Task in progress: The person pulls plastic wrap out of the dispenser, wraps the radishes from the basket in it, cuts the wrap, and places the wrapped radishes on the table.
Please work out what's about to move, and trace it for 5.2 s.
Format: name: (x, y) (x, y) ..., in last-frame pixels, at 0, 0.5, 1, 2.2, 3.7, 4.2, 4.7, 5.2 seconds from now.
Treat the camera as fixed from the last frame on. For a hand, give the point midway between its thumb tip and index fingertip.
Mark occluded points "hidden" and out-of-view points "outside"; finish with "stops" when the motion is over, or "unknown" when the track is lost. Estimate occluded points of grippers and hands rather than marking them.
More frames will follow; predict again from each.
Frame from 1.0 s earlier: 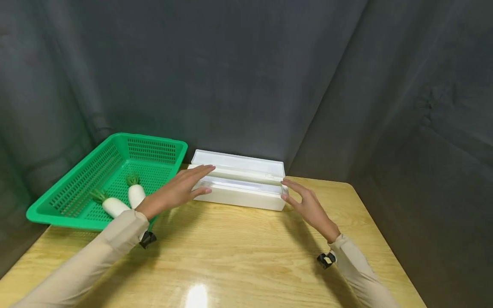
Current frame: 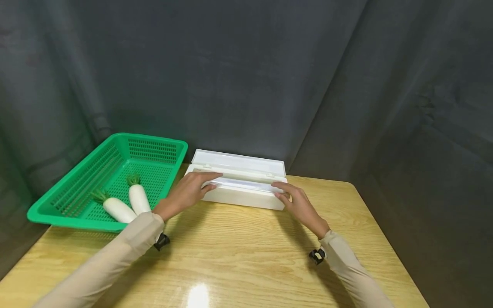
left hand: (220, 182) (217, 181) (214, 183) (212, 180) (214, 179) (214, 176) (214, 173) (214, 171)
right hand: (277, 191) (278, 191) (274, 191) (277, 192) (280, 189) (281, 187) (284, 184) (286, 181)

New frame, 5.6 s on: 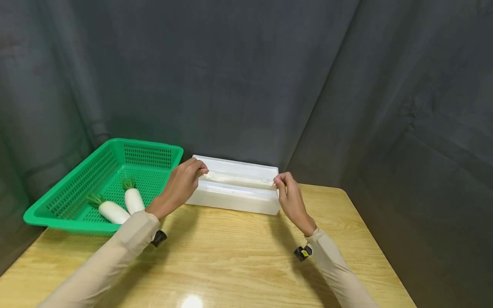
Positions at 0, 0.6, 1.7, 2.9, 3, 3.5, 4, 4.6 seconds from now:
clear plastic wrap sheet: (240, 182) (241, 182) (241, 177) (241, 174) stops
left hand: (207, 173) (207, 172) (206, 166) (206, 160) (206, 159) stops
right hand: (279, 181) (281, 179) (284, 173) (290, 169) (290, 169) (294, 169) (297, 169) (300, 169)

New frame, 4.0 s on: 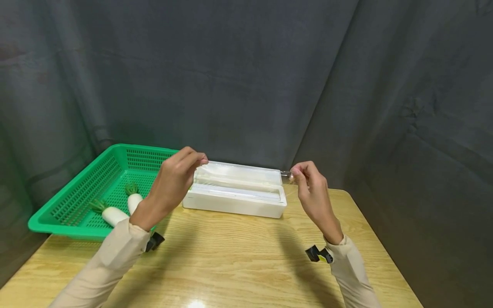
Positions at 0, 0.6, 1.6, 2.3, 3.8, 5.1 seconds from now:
clear plastic wrap sheet: (244, 177) (245, 177) (245, 177) (246, 178) (237, 228) (231, 240)
left hand: (206, 161) (205, 161) (205, 161) (205, 163) (201, 249) (193, 277)
right hand: (298, 173) (301, 173) (303, 173) (305, 174) (283, 258) (264, 282)

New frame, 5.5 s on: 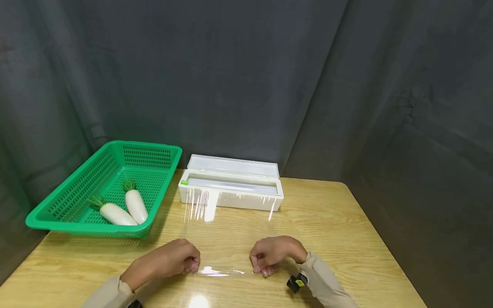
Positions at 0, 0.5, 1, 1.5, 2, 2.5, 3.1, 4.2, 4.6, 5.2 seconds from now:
clear plastic wrap sheet: (229, 234) (229, 237) (229, 237) (228, 240) (226, 242) stops
left hand: (192, 271) (196, 280) (194, 271) (187, 267) (181, 264) (183, 248) (185, 212) (182, 190) (182, 185) (186, 183)
right hand: (260, 276) (262, 280) (266, 283) (271, 277) (254, 235) (247, 217) (239, 204) (221, 184) (215, 181) (210, 179)

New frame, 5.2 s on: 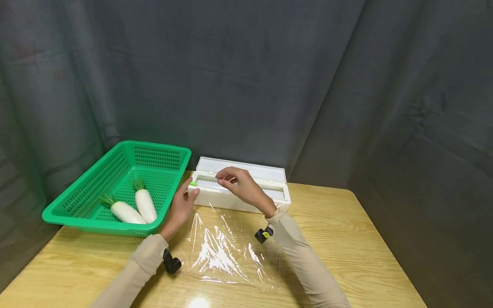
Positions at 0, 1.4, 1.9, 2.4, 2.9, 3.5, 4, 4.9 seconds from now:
right hand: (218, 181) (207, 182) (222, 182) (241, 185) (250, 187) (272, 189) (276, 191) (278, 195)

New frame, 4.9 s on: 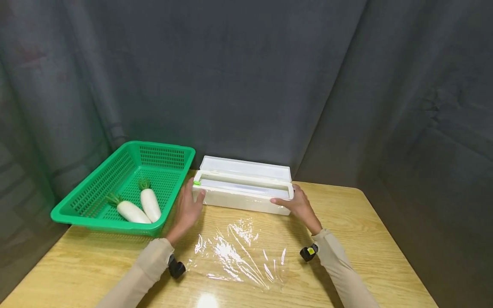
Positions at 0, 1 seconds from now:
left hand: (198, 185) (167, 164)

